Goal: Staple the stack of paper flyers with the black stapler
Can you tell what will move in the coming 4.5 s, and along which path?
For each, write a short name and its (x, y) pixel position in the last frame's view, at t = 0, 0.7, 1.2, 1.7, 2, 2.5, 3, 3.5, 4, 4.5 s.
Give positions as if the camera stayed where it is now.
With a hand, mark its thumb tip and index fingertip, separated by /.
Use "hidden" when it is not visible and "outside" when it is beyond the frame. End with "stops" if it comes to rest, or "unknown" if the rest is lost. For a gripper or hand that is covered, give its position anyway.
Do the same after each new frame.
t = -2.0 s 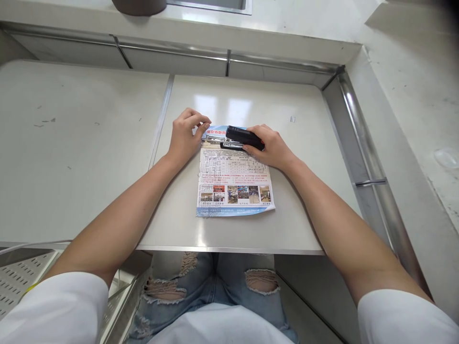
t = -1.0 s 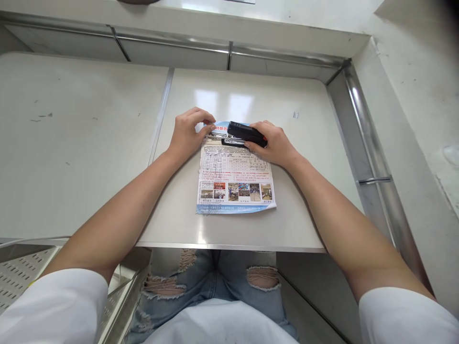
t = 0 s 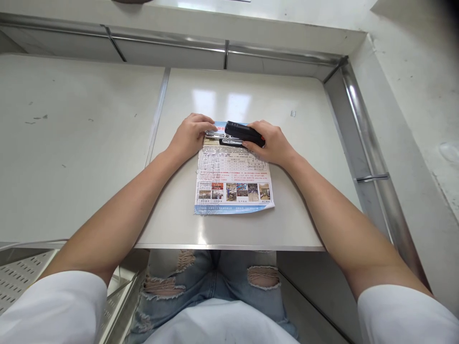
left hand: (204, 132)/(217, 132) (206, 139)/(218, 136) (207, 137)/(218, 134) (209, 135)/(216, 134) (213, 131)/(214, 130) (208, 121)/(212, 127) (210, 124)/(213, 128) (213, 127)/(215, 129) (215, 125)/(220, 126) (215, 128)/(224, 127)

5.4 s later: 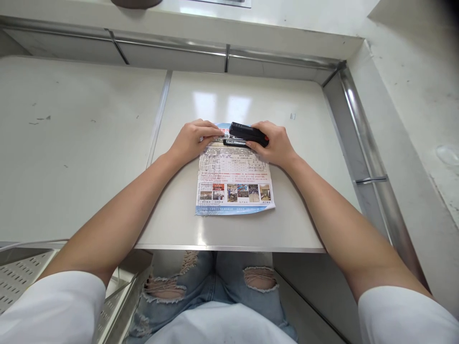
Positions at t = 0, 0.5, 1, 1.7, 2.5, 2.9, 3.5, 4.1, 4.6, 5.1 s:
black stapler with orange button: (247, 136) (247, 136) (247, 136) (258, 130) (246, 141) (242, 141) (263, 119) (274, 120) (270, 130) (271, 130)
stack of printed paper flyers: (235, 171) (235, 171) (235, 171) (235, 171) (235, 171) (235, 171) (233, 170) (226, 175) (225, 172) (226, 165)
left hand: (218, 136)/(225, 137) (218, 136)/(225, 137) (216, 137)/(219, 138) (215, 134)/(221, 138) (225, 148)/(222, 151) (224, 143)/(218, 143) (217, 138)/(222, 132) (208, 144)/(221, 135) (203, 139)/(216, 134) (200, 135)/(212, 130)
right hand: (243, 144)/(246, 133) (243, 144)/(245, 133) (243, 144)/(246, 133) (256, 133)/(258, 125) (247, 147)/(246, 135) (242, 148)/(242, 135) (260, 124)/(265, 116) (273, 122)/(279, 116) (265, 134)/(268, 126) (270, 137)/(269, 128)

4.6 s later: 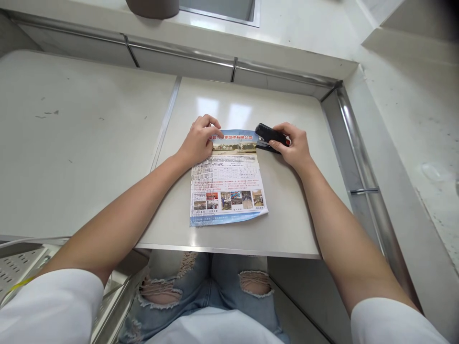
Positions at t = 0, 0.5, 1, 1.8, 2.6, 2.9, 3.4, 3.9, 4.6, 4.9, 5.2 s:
black stapler with orange button: (273, 139) (274, 139) (271, 153) (275, 161) (280, 156) (279, 153) (275, 155) (274, 154) (273, 153) (273, 154) (272, 150)
stack of printed paper flyers: (228, 176) (229, 169) (228, 173) (231, 176) (232, 176) (231, 175) (230, 181) (231, 183) (231, 185) (231, 190) (230, 193)
left hand: (208, 143)/(221, 140) (205, 139)/(217, 135) (206, 140)/(218, 137) (209, 141)/(223, 141) (212, 136)/(226, 140) (213, 134)/(225, 139) (214, 141)/(228, 146) (218, 145)/(230, 146) (222, 146)/(233, 143) (226, 150)/(236, 147) (226, 152)/(234, 149)
right hand: (268, 142)/(271, 135) (273, 146)/(272, 137) (261, 147)/(268, 153) (264, 143)/(276, 160) (275, 134)/(282, 153) (277, 133)/(274, 148) (271, 137)/(272, 153) (271, 134)/(270, 150) (268, 132)/(276, 153) (267, 129)/(267, 150) (272, 127)/(269, 149)

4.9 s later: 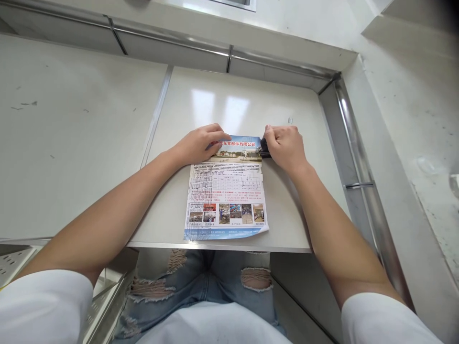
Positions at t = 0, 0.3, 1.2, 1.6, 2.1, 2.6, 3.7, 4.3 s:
black stapler with orange button: (270, 148) (269, 144) (264, 147) (263, 146) (273, 147) (275, 146) (264, 128) (238, 150)
stack of printed paper flyers: (227, 185) (225, 189) (226, 196) (225, 197) (226, 196) (225, 196) (228, 184) (233, 182)
left hand: (221, 145)/(231, 141) (221, 147)/(230, 144) (221, 152)/(231, 152) (221, 152)/(230, 152) (221, 152)/(230, 153) (220, 151)/(229, 152) (220, 141)/(223, 145) (213, 128)/(219, 131)
right hand: (264, 122)/(263, 145) (268, 120)/(266, 143) (258, 123)/(261, 145) (256, 124)/(259, 146) (249, 130)/(254, 145) (246, 132)/(252, 146) (251, 131)/(264, 128) (232, 156)/(239, 156)

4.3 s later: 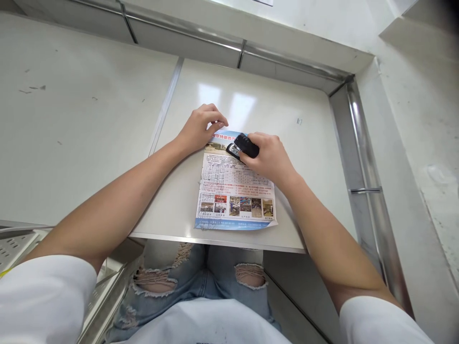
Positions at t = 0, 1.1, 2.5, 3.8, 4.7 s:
black stapler with orange button: (245, 148) (294, 149) (223, 148) (203, 145) (213, 147)
stack of printed paper flyers: (237, 180) (282, 174) (210, 178) (240, 169) (240, 169)
left hand: (221, 124)/(227, 127) (219, 121)/(225, 125) (157, 67)/(173, 100) (150, 64)/(150, 97) (145, 64)/(146, 92)
right hand: (239, 153)/(246, 154) (316, 112)/(318, 131) (216, 129)/(211, 119) (285, 121)/(288, 132) (217, 163)/(219, 156)

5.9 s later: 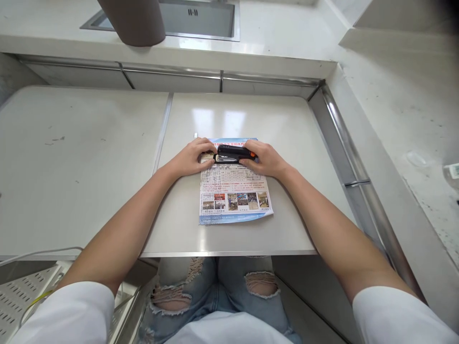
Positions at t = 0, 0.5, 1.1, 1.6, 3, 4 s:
black stapler with orange button: (235, 154) (235, 153) (234, 153) (234, 153) (242, 145) (236, 154)
left hand: (215, 162)/(218, 157) (216, 163)/(214, 158) (216, 163)/(214, 157) (215, 163)/(214, 156) (196, 123)/(197, 127) (215, 158)/(211, 149)
right hand: (241, 161)/(245, 157) (252, 141)/(252, 154) (252, 147)/(254, 160) (234, 161)/(233, 149) (241, 150)/(241, 142) (228, 164)/(224, 145)

